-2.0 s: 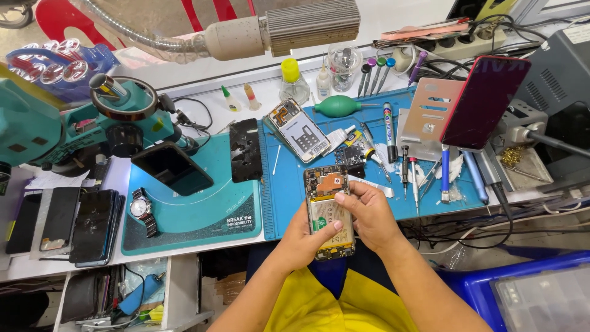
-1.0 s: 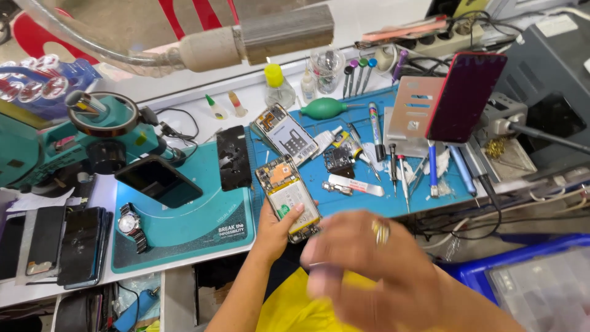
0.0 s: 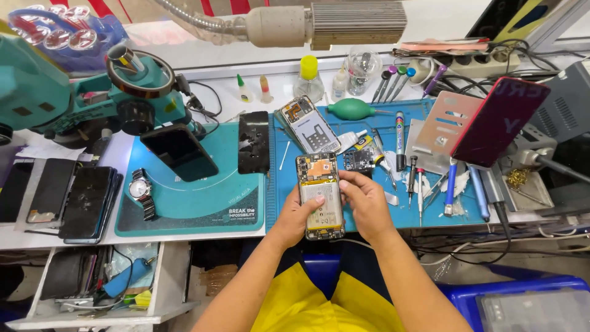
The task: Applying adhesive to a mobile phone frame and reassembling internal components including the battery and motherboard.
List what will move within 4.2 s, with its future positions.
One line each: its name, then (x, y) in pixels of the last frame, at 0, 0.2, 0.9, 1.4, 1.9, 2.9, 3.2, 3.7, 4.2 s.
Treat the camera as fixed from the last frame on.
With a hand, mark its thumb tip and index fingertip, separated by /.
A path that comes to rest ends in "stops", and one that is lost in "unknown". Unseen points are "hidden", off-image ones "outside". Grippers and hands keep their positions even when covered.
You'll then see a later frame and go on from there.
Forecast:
opened smartphone with exposed battery: (321, 196) (323, 198) (321, 196) (322, 198) (322, 200) (312, 192) (316, 195) (330, 202) (339, 208)
black motherboard cover plate: (359, 162) (359, 162) (359, 162) (359, 162) (359, 162) (355, 160) (360, 171) (354, 175) (338, 185)
left hand: (324, 197)/(322, 186) (326, 200)/(326, 189) (325, 197)/(325, 188) (327, 200)/(327, 190) (325, 200)/(325, 190) (317, 191)/(315, 180) (316, 190)/(315, 182) (327, 194)/(328, 174) (332, 197)/(336, 173)
right hand: (340, 184)/(335, 173) (329, 182)/(326, 181) (321, 179)/(322, 179) (313, 179)/(319, 175) (318, 181)/(319, 175) (365, 169)/(369, 148) (372, 167)/(373, 161) (371, 169)/(374, 148) (356, 175)/(357, 157)

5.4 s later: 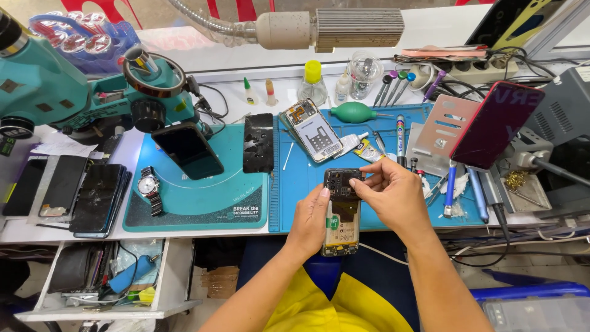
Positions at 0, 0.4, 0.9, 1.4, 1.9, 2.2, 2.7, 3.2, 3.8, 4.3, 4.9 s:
opened smartphone with exposed battery: (341, 212) (337, 211) (333, 209) (332, 209) (315, 198) (308, 187) (297, 188) (305, 189) (316, 193) (319, 197) (328, 196)
black motherboard cover plate: (343, 189) (339, 187) (335, 186) (334, 187) (308, 177) (299, 167) (292, 167) (300, 170) (312, 172) (315, 174) (328, 174)
silver screwdriver with red cap: (416, 191) (416, 191) (416, 191) (416, 191) (420, 189) (421, 188) (408, 169) (368, 167) (356, 176) (355, 182) (363, 175)
left hand: (325, 192)/(343, 182) (317, 189)/(335, 179) (317, 184)/(338, 179) (339, 187)/(338, 191) (312, 177)/(315, 180) (298, 177)/(278, 161) (284, 180)/(260, 157) (298, 184)/(274, 155) (319, 188)/(324, 183) (323, 189)/(326, 191) (339, 195)/(340, 192)
right hand: (352, 181)/(361, 172) (348, 179)/(365, 156) (346, 172)/(344, 173) (351, 173)/(343, 176) (410, 164)/(407, 164) (423, 188)/(424, 182) (408, 175)/(427, 144) (371, 169)/(376, 158) (365, 173)/(371, 162) (363, 176)/(370, 161) (364, 175)/(380, 157)

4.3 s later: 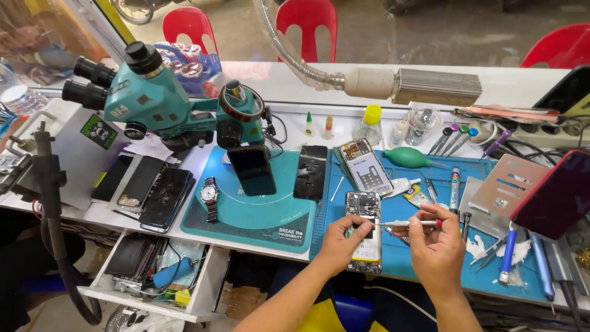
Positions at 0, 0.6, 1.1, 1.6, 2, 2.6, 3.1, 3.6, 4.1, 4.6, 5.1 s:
opened smartphone with exposed battery: (363, 232) (373, 233) (376, 231) (375, 233) (373, 231) (372, 233) (347, 219) (348, 218) (351, 216) (346, 207) (346, 202)
black motherboard cover plate: (363, 209) (375, 212) (377, 211) (377, 211) (374, 210) (373, 211) (341, 199) (342, 198) (345, 197) (338, 190) (334, 184)
silver screwdriver with red cap: (408, 223) (418, 219) (408, 218) (406, 212) (403, 213) (406, 211) (431, 206) (415, 214) (420, 220) (416, 232) (399, 247)
small black and silver loudspeaker module: (399, 232) (399, 232) (399, 232) (399, 232) (399, 232) (399, 232) (399, 232) (399, 232) (398, 230) (394, 228) (377, 235)
left hand: (369, 225)/(371, 228) (384, 234)/(386, 231) (384, 235)/(369, 194) (384, 237)/(356, 190) (373, 233)/(342, 190) (371, 230)/(344, 186) (341, 216)/(309, 187) (341, 213)/(310, 186) (345, 212)/(340, 196) (340, 205)/(338, 192) (355, 211)/(340, 184)
right hand: (414, 219)/(423, 206) (415, 218)/(435, 203) (403, 220)/(419, 212) (398, 215)/(403, 198) (395, 212)/(398, 201) (391, 213)/(394, 201) (438, 204)/(440, 199) (419, 211)/(421, 205) (414, 228)/(406, 218) (405, 231)/(399, 234) (389, 240)/(380, 241)

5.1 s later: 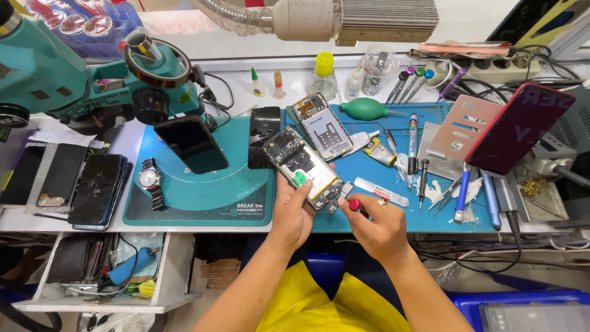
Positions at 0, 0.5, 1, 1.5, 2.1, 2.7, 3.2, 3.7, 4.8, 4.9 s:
opened smartphone with exposed battery: (303, 169) (306, 165) (306, 164) (307, 165) (312, 161) (319, 160) (316, 164) (309, 166) (289, 164) (286, 163)
black motherboard cover plate: (288, 150) (286, 147) (282, 144) (284, 146) (288, 148) (295, 147) (293, 151) (288, 153) (272, 150) (269, 150)
silver screwdriver with red cap: (360, 210) (382, 217) (399, 205) (396, 217) (404, 214) (397, 203) (399, 198) (387, 200) (392, 170) (385, 172)
small black and silver loudspeaker module: (339, 198) (359, 199) (390, 188) (391, 186) (380, 190) (363, 183) (359, 188) (349, 189) (321, 183) (318, 180)
left hand: (314, 177)/(295, 149) (328, 186)/(294, 147) (338, 193)/(295, 144) (341, 197)/(294, 149) (337, 191)/(307, 154) (340, 191)/(310, 150) (352, 197)/(317, 159) (341, 195)/(308, 160) (314, 188)/(249, 161) (313, 189)/(247, 161)
right hand: (351, 203)/(342, 205) (368, 202)/(359, 202) (389, 193)/(410, 166) (377, 193)/(388, 198) (388, 189)/(388, 184) (372, 184)/(376, 183) (366, 183)/(372, 176) (361, 179)/(361, 175) (407, 160)/(398, 162) (396, 163)/(392, 162)

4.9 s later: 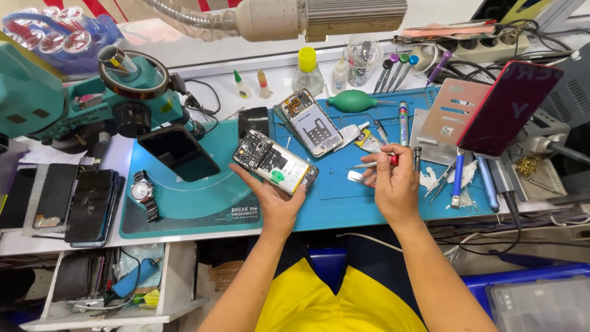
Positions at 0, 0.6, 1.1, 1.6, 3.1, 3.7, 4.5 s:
opened smartphone with exposed battery: (275, 163) (297, 163) (309, 163) (309, 165) (295, 162) stops
black motherboard cover plate: (256, 151) (279, 149) (293, 146) (295, 148) (279, 149) stops
silver screwdriver with red cap: (374, 163) (377, 163) (363, 169) (363, 177) (346, 175) (336, 173) (345, 171)
small black and silver loudspeaker module: (308, 178) (328, 181) (333, 188) (333, 192) (327, 181) stops
left hand: (305, 186)/(235, 165) (323, 183)/(313, 164) (322, 177)/(323, 170) (326, 181)/(324, 178) (324, 186)/(312, 160) (323, 186)/(310, 159) (323, 185)/(307, 158)
right hand: (385, 153)/(381, 153) (396, 154)/(392, 149) (385, 158)/(379, 153) (365, 168)/(372, 165) (343, 170)/(340, 155) stops

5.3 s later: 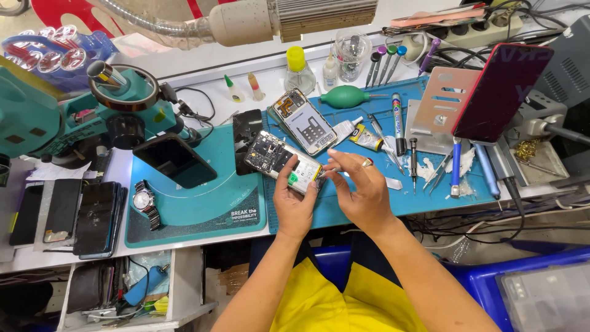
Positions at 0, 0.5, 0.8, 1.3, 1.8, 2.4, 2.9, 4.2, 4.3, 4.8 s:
opened smartphone with exposed battery: (284, 163) (277, 165) (286, 163) (293, 161) (294, 161) (292, 163) (299, 158) (301, 161) (290, 158) (280, 156)
black motherboard cover plate: (267, 153) (256, 158) (265, 153) (274, 148) (276, 147) (274, 149) (277, 140) (277, 141) (262, 145) (252, 146)
silver screwdriver with red cap: (337, 172) (354, 159) (365, 155) (359, 161) (354, 163) (357, 164) (372, 177) (376, 179) (382, 181) (370, 184)
small black and silver loudspeaker module: (316, 177) (312, 173) (319, 176) (323, 179) (323, 181) (322, 183) (329, 184) (334, 185) (329, 177) (324, 173)
left hand: (318, 184)/(298, 158) (308, 179)/(281, 155) (314, 177)/(296, 155) (314, 174)/(312, 163) (315, 174)/(313, 170) (308, 172)/(311, 169) (307, 170)/(313, 163) (314, 171)/(320, 162) (308, 167)/(316, 159) (304, 173)/(313, 165)
right hand: (330, 171)/(331, 151) (353, 157)/(360, 148) (369, 152)/(379, 142) (363, 158)/(374, 147) (358, 159)/(368, 147) (362, 160)/(372, 148) (372, 177)/(395, 162) (381, 181)/(404, 167) (381, 182)/(405, 170) (363, 186)/(376, 179)

